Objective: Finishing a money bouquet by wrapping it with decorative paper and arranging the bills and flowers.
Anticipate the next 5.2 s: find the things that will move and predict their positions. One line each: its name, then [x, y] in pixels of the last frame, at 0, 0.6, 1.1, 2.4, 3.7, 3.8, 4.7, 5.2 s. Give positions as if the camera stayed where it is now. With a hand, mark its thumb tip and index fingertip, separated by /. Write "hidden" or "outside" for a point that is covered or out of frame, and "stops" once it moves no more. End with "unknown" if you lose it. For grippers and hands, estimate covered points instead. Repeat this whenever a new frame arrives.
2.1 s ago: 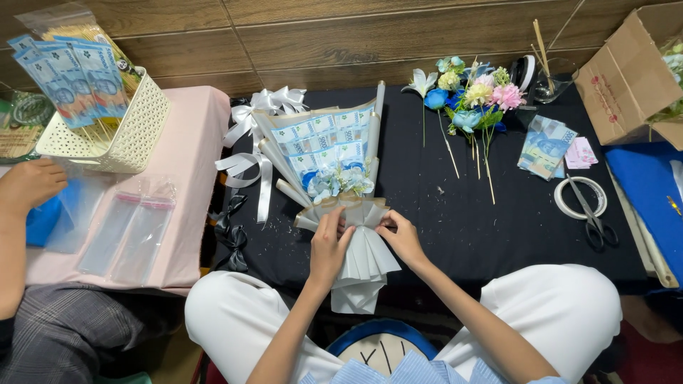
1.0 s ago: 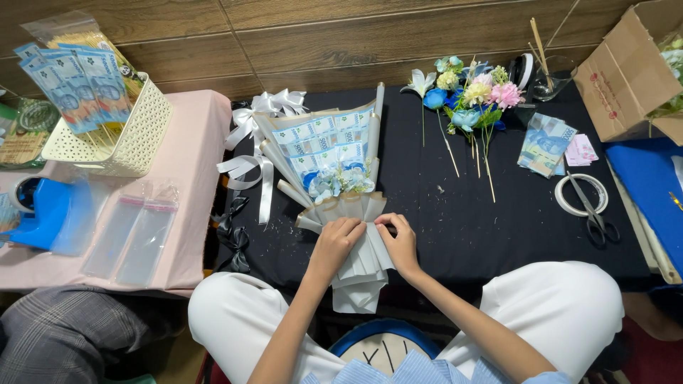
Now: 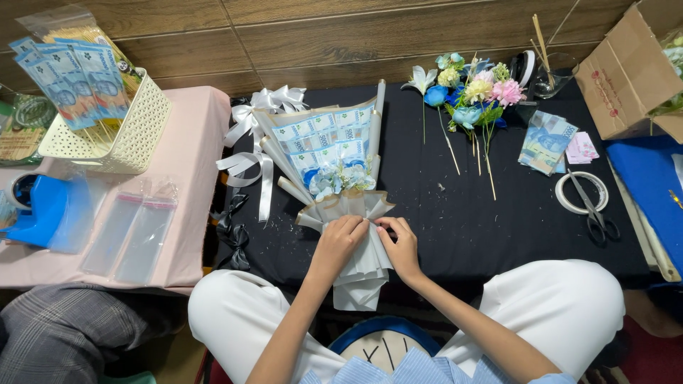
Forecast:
left hand: [365, 231]/[369, 223] [365, 231]/[371, 226] [362, 231]/[365, 227] [366, 247]/[362, 226] [362, 247]/[363, 226] stops
right hand: [379, 229]/[375, 223] [380, 231]/[374, 222] [372, 233]/[368, 224] [366, 237]/[366, 210] [366, 240]/[362, 219] stops

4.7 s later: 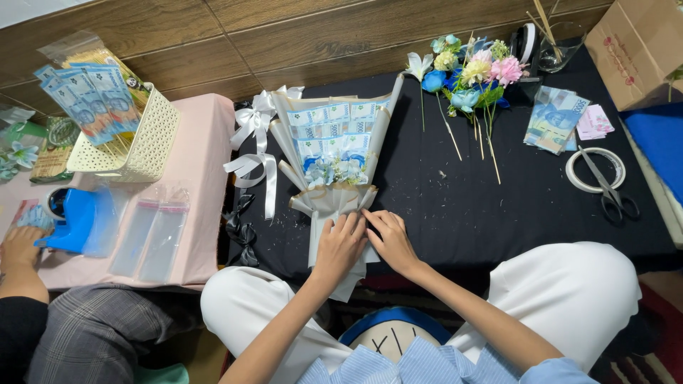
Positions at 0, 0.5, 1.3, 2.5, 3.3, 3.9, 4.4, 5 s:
right hand: [367, 231]/[362, 212] [367, 230]/[361, 209] [368, 229]/[361, 210] [369, 227]/[361, 212] [399, 202]/[385, 191] [552, 98]/[553, 84] [542, 60]/[544, 70] [555, 83]/[551, 87]

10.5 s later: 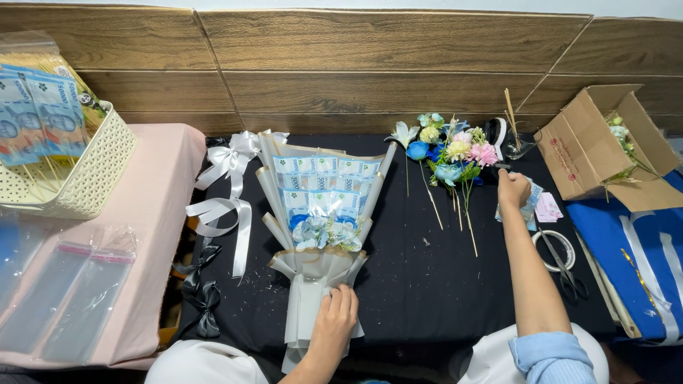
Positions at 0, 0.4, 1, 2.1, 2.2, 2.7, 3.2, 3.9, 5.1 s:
right hand: [503, 169]/[502, 183] [510, 170]/[508, 172] [502, 172]/[499, 175] [511, 157]/[508, 156] [506, 164]/[503, 163] [503, 169]/[501, 172] [501, 170]/[500, 176] [503, 170]/[504, 177] [487, 208]/[482, 204]

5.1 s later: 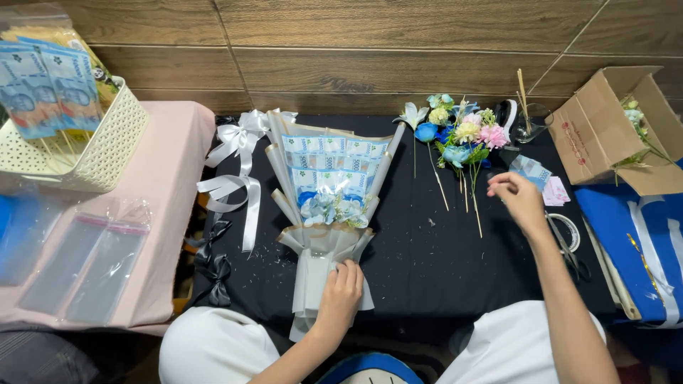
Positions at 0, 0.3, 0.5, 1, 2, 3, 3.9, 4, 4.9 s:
left hand: [348, 282]/[350, 260] [366, 284]/[355, 265] [366, 285]/[354, 265] [369, 289]/[354, 264] [367, 292]/[350, 272] [371, 293]/[351, 276] [369, 294]/[352, 268] stops
right hand: [496, 189]/[491, 185] [415, 244]/[408, 239] [392, 259]/[384, 253] [378, 271]/[364, 242] [339, 259]/[318, 240] [334, 251]/[321, 233] [337, 256]/[328, 257] [336, 254]/[329, 253] [350, 262]/[338, 260]

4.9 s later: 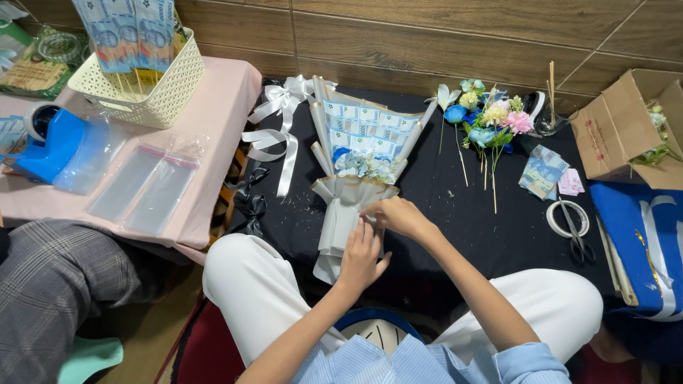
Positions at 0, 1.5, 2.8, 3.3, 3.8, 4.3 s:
right hand: [378, 216]/[366, 214] [379, 214]/[360, 210] [366, 208]/[356, 205] [365, 207]/[365, 210] [370, 210]/[368, 212] [371, 212]/[366, 213]

